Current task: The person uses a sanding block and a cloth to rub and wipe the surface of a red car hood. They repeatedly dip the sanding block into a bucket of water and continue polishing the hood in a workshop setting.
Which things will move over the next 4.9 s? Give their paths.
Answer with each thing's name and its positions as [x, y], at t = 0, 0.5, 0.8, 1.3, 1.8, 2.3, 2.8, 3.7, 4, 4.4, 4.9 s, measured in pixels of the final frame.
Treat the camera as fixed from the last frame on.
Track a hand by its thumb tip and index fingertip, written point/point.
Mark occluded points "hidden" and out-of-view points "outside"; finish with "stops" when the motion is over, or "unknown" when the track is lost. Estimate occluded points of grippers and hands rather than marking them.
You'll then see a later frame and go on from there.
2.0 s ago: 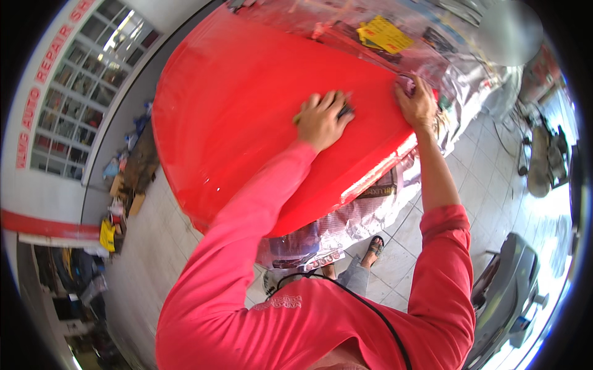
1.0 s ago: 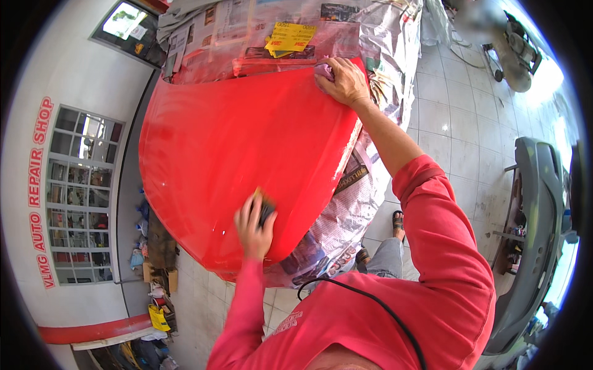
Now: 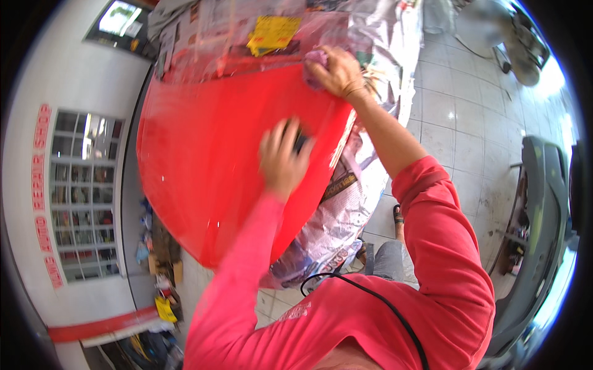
black sanding block: [299, 142] [227, 256] [263, 232] [247, 237] [224, 250] [219, 255] [221, 256] [275, 138] [235, 223] [294, 85] [272, 160]
pink cloth: [316, 65] [339, 43] [311, 76] [311, 77] [307, 79] [302, 83] [302, 83] [314, 82] [326, 68] [319, 67] [332, 65]
yellow-backed black sandpaper sheet: [295, 124] [219, 252] [251, 227] [235, 235] [216, 250] [211, 255] [213, 254] [270, 126] [228, 209] [286, 74] [271, 144]
left hand: [313, 144]/[296, 124] [241, 247]/[223, 242] [259, 237]/[240, 232] [256, 240]/[236, 236] [234, 250]/[216, 249] [227, 251]/[214, 250] [231, 250]/[216, 249] [282, 151]/[266, 133] [246, 218]/[233, 204] [298, 99]/[287, 81] [280, 159]/[267, 142]
right hand: [311, 64]/[319, 51] [326, 49]/[337, 32] [303, 87]/[301, 65] [301, 88]/[300, 67] [298, 91]/[297, 70] [297, 93]/[296, 72] [298, 93]/[297, 72] [311, 90]/[309, 75] [321, 74]/[323, 58] [316, 69]/[319, 53] [325, 68]/[329, 53]

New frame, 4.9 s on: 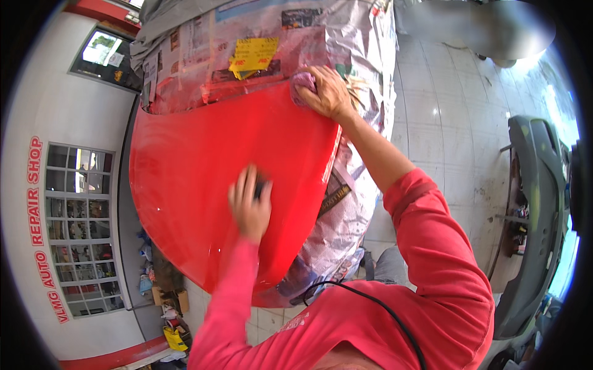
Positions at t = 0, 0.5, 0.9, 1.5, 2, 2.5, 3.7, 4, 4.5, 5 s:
black sanding block: [260, 188] [256, 269] [295, 128] [295, 110] [252, 244] [223, 289] [253, 284] [251, 289] [227, 285] [229, 282]
pink cloth: [304, 85] [303, 83] [298, 81] [292, 86] [311, 75] [297, 77] [289, 90] [290, 89] [291, 94] [295, 88]
yellow-backed black sandpaper sheet: [257, 172] [249, 255] [290, 113] [281, 102] [238, 236] [215, 289] hidden hidden hidden hidden
left hand: [268, 185]/[253, 171] [265, 261]/[247, 248] [302, 142]/[287, 121] [305, 118]/[286, 104] [257, 243]/[236, 236] [229, 280]/[218, 281] [254, 282]/[246, 284] [251, 284]/[244, 283] [226, 282]/[227, 285] [223, 281]/[224, 283]
right hand: [297, 89]/[299, 73] [296, 83]/[301, 71] [290, 84]/[295, 71] [293, 83]/[294, 69] [307, 72]/[310, 61] [295, 79]/[302, 57] [287, 94]/[289, 72] [293, 89]/[296, 65] [288, 95]/[291, 73] [292, 91]/[296, 68]

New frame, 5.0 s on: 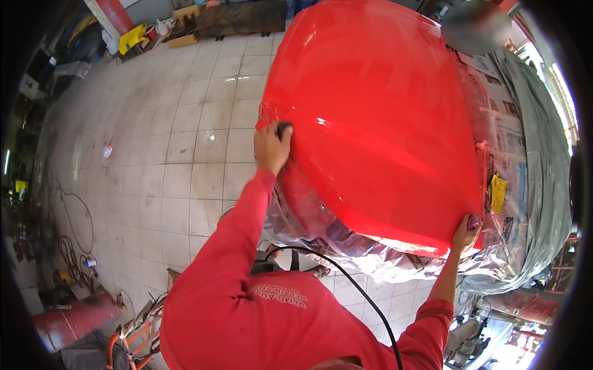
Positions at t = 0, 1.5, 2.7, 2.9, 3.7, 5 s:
black sanding block: [284, 129] [410, 212] [430, 211] [437, 237] [487, 230] [496, 224]
pink cloth: [473, 222] [362, 352] [446, 231] stops
yellow-backed black sandpaper sheet: hidden [420, 203] [436, 191] [453, 225] [452, 278] [416, 290]
left hand: [287, 124]/[278, 121] [403, 217]/[419, 204] [430, 213]/[435, 190] [433, 252]/[453, 228] [481, 237]/[484, 217] [400, 274]/[421, 259]
right hand: [467, 213]/[477, 216] [368, 346]/[371, 343] [426, 225]/[428, 205] [432, 237]/[422, 228] [457, 285]/[458, 273] [423, 296]/[420, 288]

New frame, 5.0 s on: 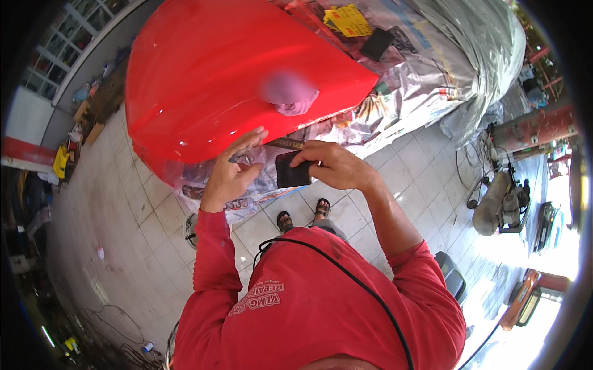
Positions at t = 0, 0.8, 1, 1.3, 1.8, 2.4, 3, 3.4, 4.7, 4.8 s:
pink cloth: [292, 94] [292, 94] [292, 94] [273, 100] [165, 133] [250, 98] [272, 97] [284, 97] [276, 96] [270, 95]
yellow-backed black sandpaper sheet: [293, 170] [247, 170] [209, 173] [172, 184] [154, 153] [163, 153] [143, 145] [147, 147] [178, 163] [160, 156]
left hand: [260, 167]/[267, 137] [239, 170]/[236, 155] [201, 179]/[196, 167] [162, 179]/[153, 169] [169, 127]/[153, 134] [182, 130]/[160, 135] [159, 124]/[145, 132] [164, 124]/[149, 131] [209, 156]/[181, 146] [183, 137]/[161, 139]
right hand: [313, 171]/[295, 165] [256, 166]/[243, 153] [270, 121]/[256, 85] [269, 108]/[263, 94] [161, 132]/[158, 125] [240, 121]/[243, 81] unknown

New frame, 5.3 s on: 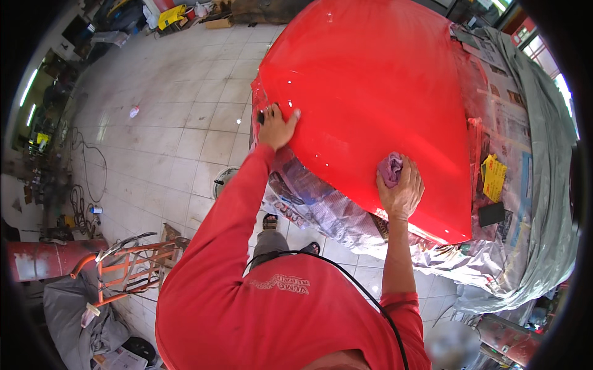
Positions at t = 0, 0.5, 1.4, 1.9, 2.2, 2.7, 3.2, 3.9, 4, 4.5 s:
pink cloth: [391, 169] [393, 170] [402, 176] [405, 179] [407, 188] [407, 184] [406, 185] [395, 162] [408, 165] [441, 196]
yellow-backed black sandpaper sheet: [262, 117] [260, 107] [261, 88] [255, 81] [272, 104] [259, 77] [268, 92] [297, 104] [269, 77] [406, 138]
left hand: [299, 112]/[271, 103] [297, 103]/[270, 97] [294, 90]/[270, 81] [285, 78]/[265, 71] [305, 113]/[283, 94] [293, 70]/[270, 67] [307, 98]/[280, 81] [315, 126]/[320, 111] [287, 82]/[292, 75] [403, 173]/[415, 158]
right hand: [381, 172]/[404, 155] [383, 173]/[406, 156] [390, 178]/[413, 162] [391, 179]/[416, 164] [396, 186]/[420, 172] [394, 183]/[420, 170] [395, 185]/[419, 171] [388, 166]/[400, 152] [402, 168]/[416, 155] [434, 199]/[446, 193]

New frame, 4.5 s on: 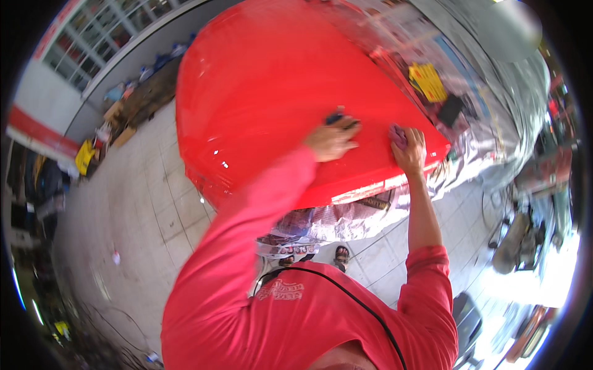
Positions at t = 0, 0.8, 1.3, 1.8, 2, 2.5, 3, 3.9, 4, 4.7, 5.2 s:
pink cloth: [398, 136] [398, 128] [422, 136] [426, 133] [420, 130] [436, 134] [431, 136] [434, 135] [438, 137] [438, 137] [433, 135]
yellow-backed black sandpaper sheet: [334, 117] [303, 113] [358, 102] [235, 136] [349, 104] [195, 158] [204, 159] [194, 167] [227, 159] [214, 159] [219, 165]
left hand: [353, 147]/[353, 126] [313, 147]/[325, 122] [362, 137]/[379, 112] [250, 171]/[256, 137] [364, 141]/[370, 115] [220, 154]/[209, 142] [229, 130]/[203, 142] [214, 136]/[191, 151] [255, 142]/[223, 144] [255, 145]/[220, 143] [260, 158]/[230, 147]
right hand: [395, 143]/[400, 130] [396, 125]/[403, 123] [415, 135]/[426, 126] [419, 132]/[428, 124] [413, 128]/[423, 120] [427, 130]/[434, 124] [420, 132]/[430, 123] [424, 129]/[434, 122] [429, 133]/[439, 126] [428, 133]/[436, 127] [425, 132]/[433, 124]

